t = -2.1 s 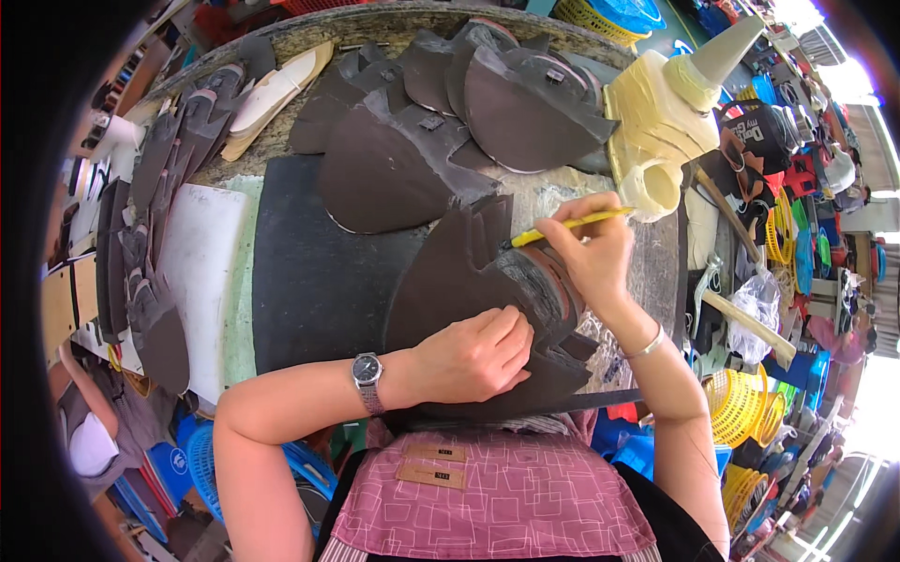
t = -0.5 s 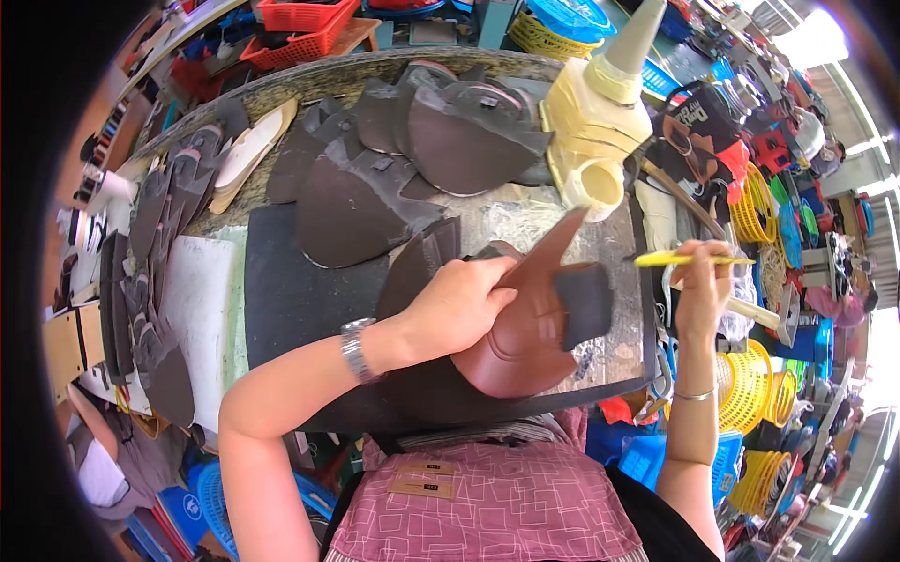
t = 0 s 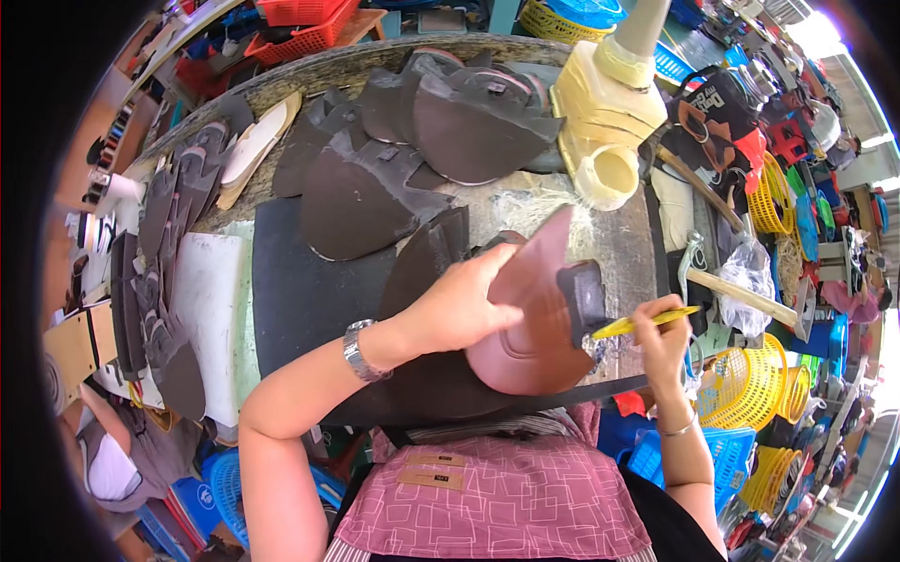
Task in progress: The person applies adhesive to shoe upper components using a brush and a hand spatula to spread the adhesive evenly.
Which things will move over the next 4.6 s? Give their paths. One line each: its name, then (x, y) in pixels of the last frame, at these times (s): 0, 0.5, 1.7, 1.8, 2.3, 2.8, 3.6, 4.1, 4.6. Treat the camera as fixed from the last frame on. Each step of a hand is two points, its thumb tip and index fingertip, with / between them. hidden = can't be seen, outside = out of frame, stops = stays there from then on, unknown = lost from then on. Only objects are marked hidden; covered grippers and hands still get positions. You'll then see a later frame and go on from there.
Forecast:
yellow glue brush: (641, 322) (716, 312) (575, 369) (578, 368) (648, 352) (668, 179) (520, 215) (581, 342) (490, 273)
brown leather shoe upper: (537, 312) (552, 335) (514, 332) (517, 336) (360, 203) (262, 115) (264, 125) stops
left hand: (518, 315)/(520, 258) (517, 344)/(532, 314) (513, 353)/(520, 345) (527, 355)/(529, 347) (324, 225)/(331, 202) (256, 171)/(259, 141) (466, 415)/(510, 365) (462, 415)/(503, 366) (442, 420)/(481, 378)
right hand: (644, 311)/(652, 313) (744, 302)/(742, 293) (548, 351)/(546, 350) (550, 350)/(548, 348) (640, 329)/(626, 307) (670, 178)/(667, 175) (523, 217)/(531, 212) (574, 337)/(591, 328) (485, 289)/(509, 269)

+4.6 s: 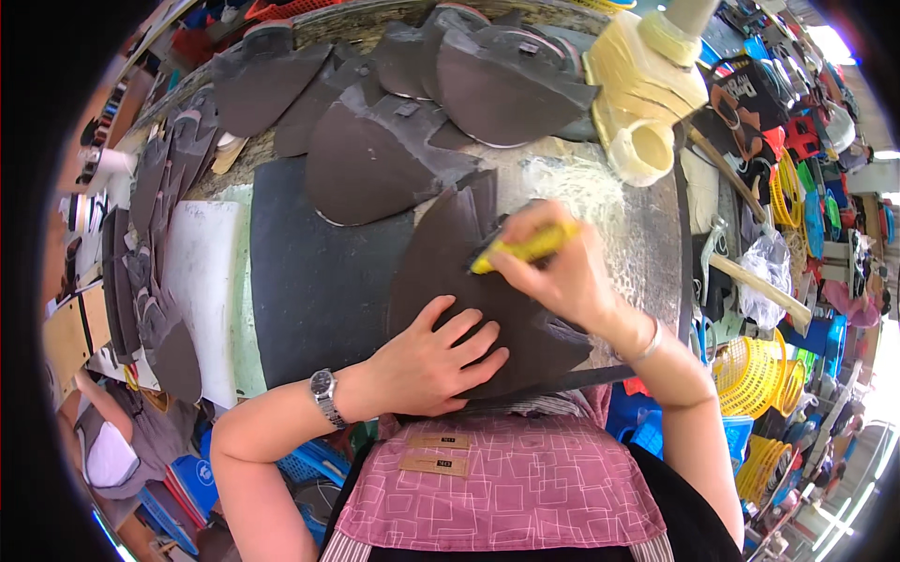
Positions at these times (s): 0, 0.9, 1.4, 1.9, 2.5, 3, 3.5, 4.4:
yellow glue brush: (523, 247) (601, 331) (717, 305) (651, 298) (666, 313) (647, 352) (712, 239) (529, 181)
brown leather shoe upper: (478, 292) (480, 292) (475, 226) (566, 309) (567, 319) (561, 317) (266, 80) (252, 117)
left hand: (459, 402)/(505, 359) (475, 383)/(503, 346) (460, 272)/(484, 217) (553, 279)/(556, 263) (556, 289)/(561, 277) (544, 290)/(555, 275) (227, 159)/(214, 106) unknown
right hand: (518, 264)/(545, 244) (589, 346)/(608, 316) (725, 302)/(728, 300) (647, 293)/(661, 294) (678, 293)/(680, 298) (642, 344)/(661, 345) (729, 246)/(718, 244) (530, 189)/(544, 183)

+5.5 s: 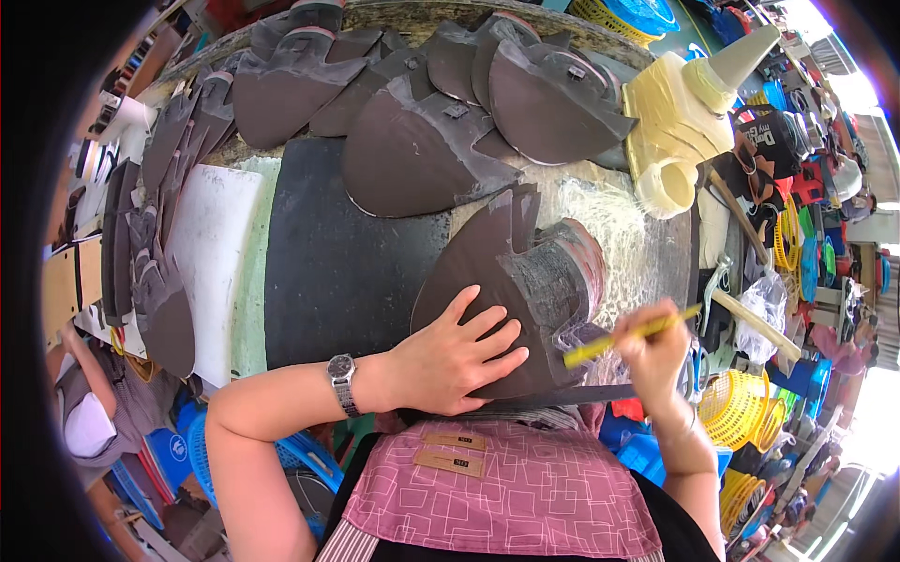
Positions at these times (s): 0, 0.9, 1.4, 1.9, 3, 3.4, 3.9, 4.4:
yellow glue brush: (630, 334) (723, 303) (741, 208) (683, 265) (629, 216) (653, 325) (725, 193) (598, 239)
brown leather shoe upper: (503, 298) (583, 301) (569, 297) (572, 297) (280, 124) stops
left hand: (481, 399)/(527, 359) (567, 272)/(572, 256) (559, 269)/(561, 257) (560, 270)/(562, 257) (515, 393)/(567, 340) (513, 389)/(559, 330) (495, 400)/(529, 338) (496, 389)/(527, 335)
right hand: (593, 332)/(615, 327) (725, 286)/(726, 289) (736, 210)/(732, 208) (677, 250)/(674, 255) (608, 218)/(624, 218) (623, 331)/(638, 319) (721, 199)/(720, 196) (573, 252)/(590, 238)

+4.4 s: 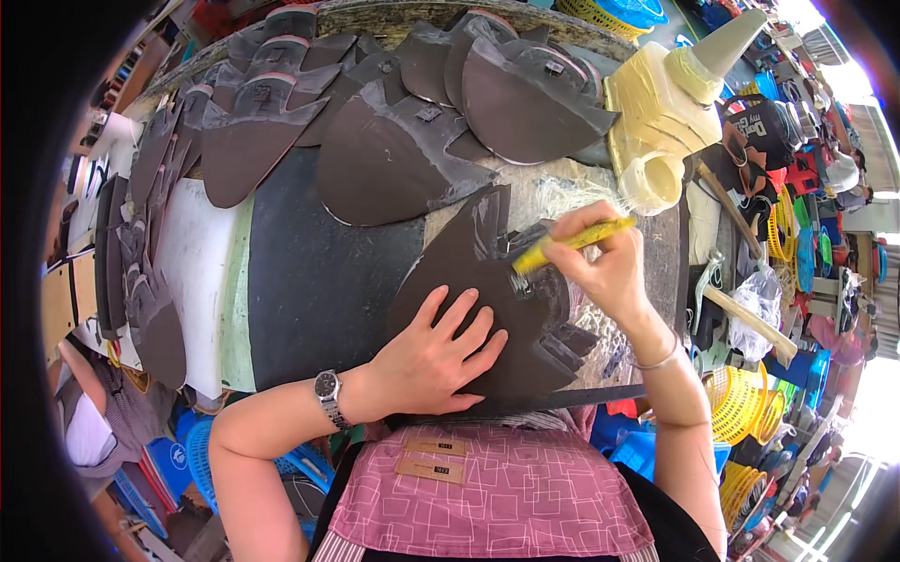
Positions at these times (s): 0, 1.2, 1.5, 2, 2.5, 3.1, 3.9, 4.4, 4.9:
yellow glue brush: (570, 244) (685, 299) (673, 323) (694, 182) (703, 171) (706, 175) (706, 175) (706, 175) (688, 216)
brown leather shoe upper: (481, 298) (556, 313) (558, 319) (242, 166) stops
brown leather shoe upper: hidden (462, 245) (462, 245) (462, 245) (502, 297) (517, 298) (430, 330) (497, 299) (481, 297)
thin white tie string: hidden hidden hidden (505, 311) (505, 311) (501, 352) hidden hidden hidden
left hand: (475, 397)/(503, 342) (547, 285)/(553, 267) (551, 294)/(552, 278) (399, 304)/(425, 257) (466, 274)/(458, 211) (499, 312)/(489, 290) (348, 340)/(365, 297) (517, 352)/(552, 292) (522, 382)/(545, 317)
right hand: (548, 256)/(566, 240) (689, 281)/(695, 283) (684, 304)/(686, 308) (708, 183)/(701, 186) (717, 168)/(717, 168) (506, 339)/(515, 328) (733, 331)/(729, 342) (725, 255)/(736, 233) (713, 199)/(698, 203)

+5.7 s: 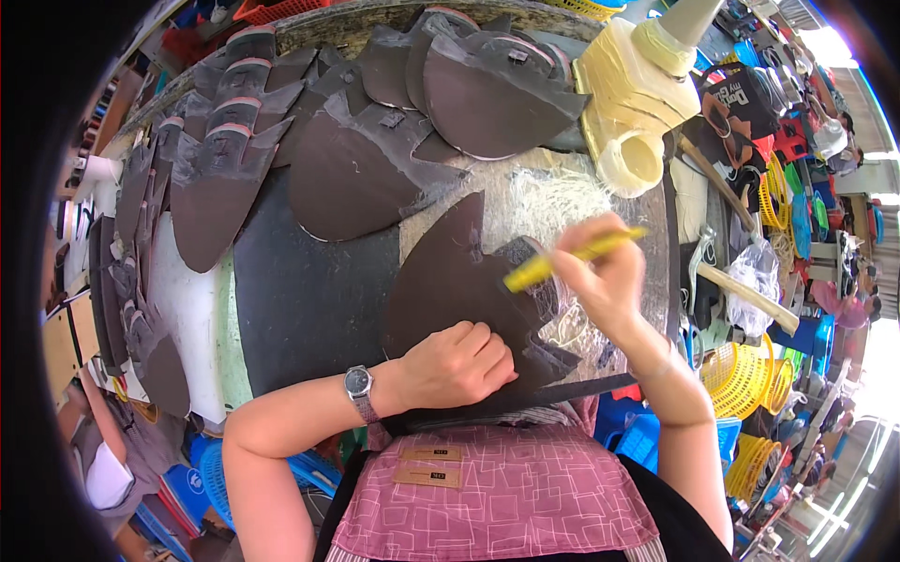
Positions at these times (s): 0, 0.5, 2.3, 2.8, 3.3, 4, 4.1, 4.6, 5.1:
yellow glue brush: (571, 259) (534, 266) (715, 183) (571, 231) (571, 264) (476, 171) (514, 192) (642, 293) (537, 323)
brown leather shoe upper: (467, 298) (467, 298) (212, 246) (224, 276) stops
brown leather shoe upper: hidden hidden (477, 307) (477, 307) (477, 307) (478, 299) (475, 298) (455, 300) (434, 315)
left hand: (498, 381)/(501, 351) (484, 401)/(496, 356) (222, 335)/(214, 293) (473, 404)/(504, 355) (473, 402)/(502, 354) (482, 385)/(501, 347) (481, 377)/(502, 345) (380, 288)/(383, 256) (393, 296)/(388, 281)
right hand: (558, 262)/(583, 250) (550, 259)/(556, 253) (716, 179)/(711, 174) (569, 219)/(576, 215) (554, 254)/(583, 252) (499, 178)/(497, 166) (542, 190)/(540, 179) (657, 280)/(654, 275) (536, 307)/(555, 298)

